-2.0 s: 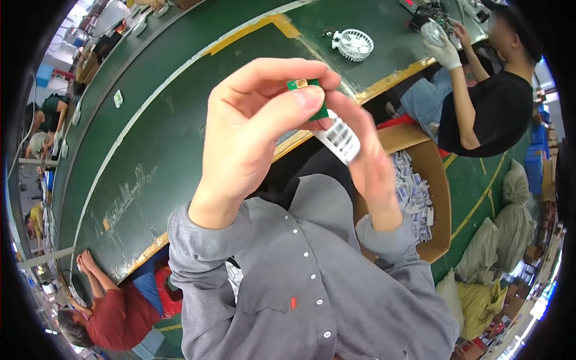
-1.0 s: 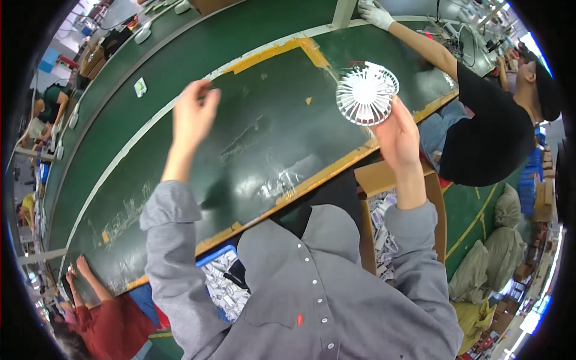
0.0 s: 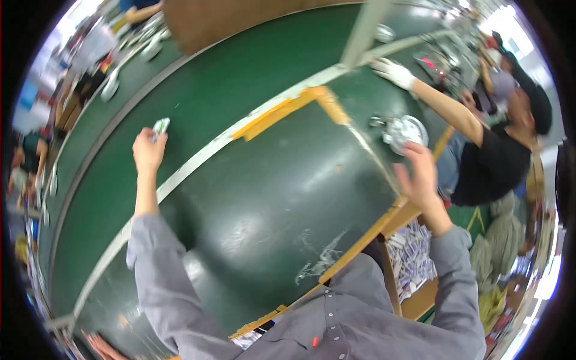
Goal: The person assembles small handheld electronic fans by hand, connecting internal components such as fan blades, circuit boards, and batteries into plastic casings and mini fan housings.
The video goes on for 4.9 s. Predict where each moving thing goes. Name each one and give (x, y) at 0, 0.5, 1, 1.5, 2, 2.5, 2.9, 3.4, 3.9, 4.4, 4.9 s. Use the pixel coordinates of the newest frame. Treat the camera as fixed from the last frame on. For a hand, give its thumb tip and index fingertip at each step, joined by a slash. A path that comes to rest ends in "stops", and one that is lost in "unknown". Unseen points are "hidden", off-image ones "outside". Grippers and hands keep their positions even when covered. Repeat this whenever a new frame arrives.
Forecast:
small white battery with green label: (160, 128) (387, 250) hidden hidden hidden hidden hidden hidden hidden hidden hidden
left hand: (168, 134)/(158, 134) (347, 274)/(349, 257) (288, 234)/(284, 227) (311, 270)/(309, 262) (410, 288)/(415, 270) (377, 265)/(372, 229) (386, 237)/(394, 201) (215, 149)/(185, 141) (373, 193)/(375, 161) (190, 184)/(167, 167) (148, 199)/(125, 203)
right hand: (399, 166)/(405, 149) (377, 255)/(382, 244) (403, 243)/(407, 237) (297, 318)/(285, 306) (327, 270)/(322, 251) (415, 168)/(413, 161) (419, 165)/(410, 171) (420, 168)/(412, 181) (418, 167)/(413, 184) (415, 164)/(410, 180) (405, 160)/(403, 175)

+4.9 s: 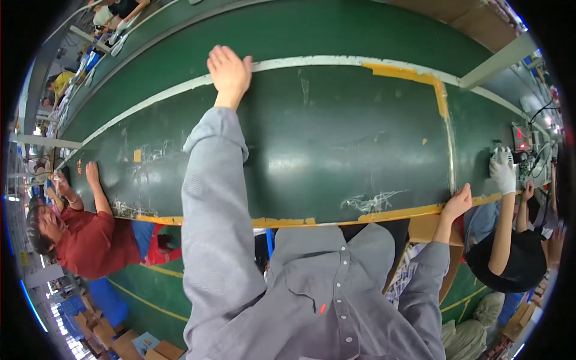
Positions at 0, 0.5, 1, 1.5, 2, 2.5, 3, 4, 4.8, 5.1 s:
left hand: (259, 61)/(236, 51) (206, 99)/(182, 102) (234, 74)/(207, 83) (383, 206)/(400, 169) (194, 108)/(175, 117) (287, 132)/(283, 95) (378, 111)/(385, 87) (242, 84)/(215, 86) (231, 80)/(218, 65) (228, 113)/(210, 100)
right hand: (469, 182)/(460, 193) (471, 182)/(462, 192) (476, 191)/(469, 196) (470, 182)/(465, 187) (473, 192)/(466, 193) (470, 188)/(461, 198) (469, 192)/(460, 200) (467, 179)/(459, 184) (359, 250)/(359, 235) (394, 208)/(396, 197)

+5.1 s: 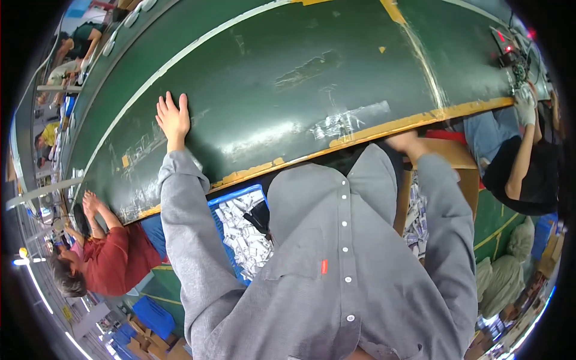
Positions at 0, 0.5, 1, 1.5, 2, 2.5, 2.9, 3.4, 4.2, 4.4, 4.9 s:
left hand: (184, 95)/(167, 91) (182, 94)/(163, 90) (194, 89)/(173, 86) (192, 90)/(172, 87) (193, 88)/(173, 85) (189, 95)/(171, 91) (187, 95)/(170, 91) (185, 96)/(168, 92) (184, 98)/(168, 93) stops
right hand: (383, 136)/(383, 124) (379, 138)/(380, 128) (279, 248)/(261, 241) (280, 188)/(265, 169) (307, 171)/(306, 163) (373, 138)/(373, 131) unknown

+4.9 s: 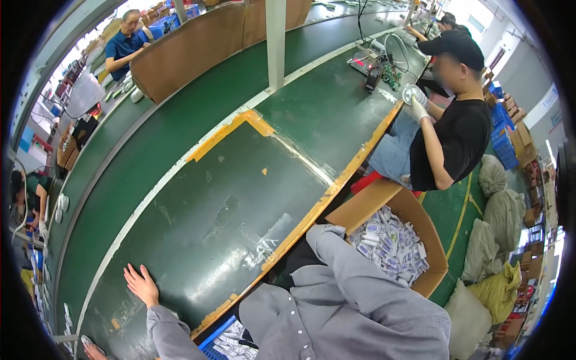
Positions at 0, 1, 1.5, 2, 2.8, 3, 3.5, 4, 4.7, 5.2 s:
white fan head with wired circuit board: (86, 341) (86, 341) (124, 293) (125, 284) (231, 219) (314, 252) (329, 265) (334, 294) (287, 252) (335, 261)
small white battery with purple label: hidden (139, 329) hidden hidden (252, 246) (260, 259) (268, 286) (343, 332) (404, 249) hidden
left hand: (141, 266)/(127, 264) (139, 275)/(126, 272) (134, 275)/(115, 277) (131, 267)/(115, 268) (191, 203)/(183, 184) (231, 225)/(215, 198) (302, 283)/(311, 279) (340, 313)/(347, 307) (272, 275)/(273, 256) (297, 214)/(294, 187)
right hand: (304, 227)/(308, 217) (293, 229)/(293, 219) (283, 227)/(279, 218) (289, 231)/(293, 215) (270, 253)/(266, 258) (285, 260)/(279, 271) (305, 288)/(308, 299) (348, 317)/(357, 326) (398, 245)/(402, 240) (323, 242)/(306, 229)

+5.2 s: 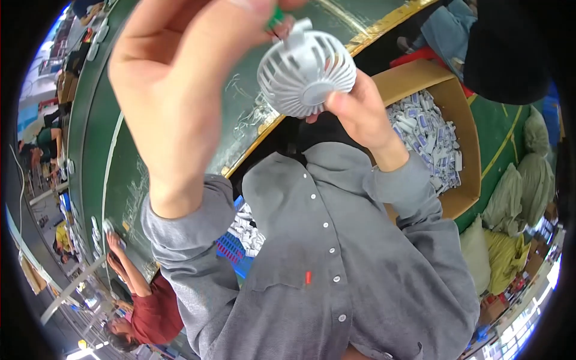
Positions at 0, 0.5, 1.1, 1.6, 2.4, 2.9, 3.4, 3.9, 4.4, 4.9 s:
white fan head with wired circuit board: (306, 74) outside outside outside hidden hidden hidden hidden hidden hidden
white fan head with wired circuit board: (108, 226) (108, 226) (93, 202) (306, 43) (284, 87) (247, 91) (209, 98) (316, 112) (370, 12) outside
small white battery with purple label: hidden hidden hidden hidden (313, 168) (372, 166) hidden hidden hidden hidden
white fan head with wired circuit board: hidden hidden hidden hidden (92, 293) (92, 293) (92, 293) (92, 293) (87, 264) (87, 211)
left hand: outside (118, 140)/(97, 152) (143, 181)/(121, 193) (268, 105)/(206, 54) (279, 148)/(280, 136) (317, 161)/(321, 157) (169, 107)/(167, 91) (231, 3)/outside (121, 164)/(101, 184) (146, 143)/(118, 155)
right hand: (332, 89)/(307, 70) (323, 6)/outside (293, 29)/(286, 9) (263, 74)/(261, 38) (294, 127)/(289, 135) (356, 138)/(362, 135) (414, 128)/(416, 119) (317, 72)/(301, 75) (365, 10)/(356, 11) outside

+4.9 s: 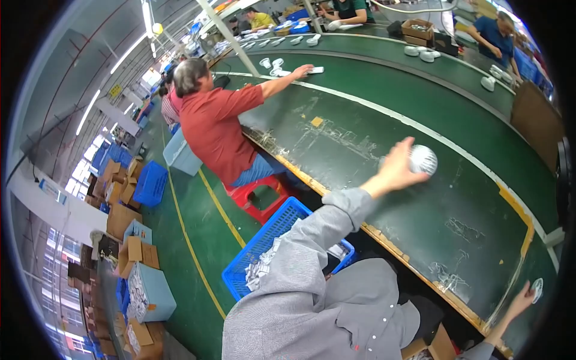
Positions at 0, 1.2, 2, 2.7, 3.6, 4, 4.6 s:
white fan head with wired circuit board: (421, 160) (438, 260) (467, 303) (482, 332) (503, 326) (519, 327) hidden
small white battery with purple label: hidden (414, 298) (422, 332) hidden hidden hidden hidden
white fan head with wired circuit board and battery: hidden (269, 98) (269, 98) (269, 98) (269, 98) (364, 137) (424, 162)
left hand: (424, 178)/(408, 140) (467, 268)/(485, 235) (446, 317)/(451, 309) (470, 316)/(477, 313) (442, 162)/(449, 137) (374, 145)/(367, 126) (404, 156)/(405, 144)
right hand: (536, 284)/(541, 284) (475, 294)/(467, 286) (453, 316)/(448, 319) outside (499, 337)/(505, 299) unknown

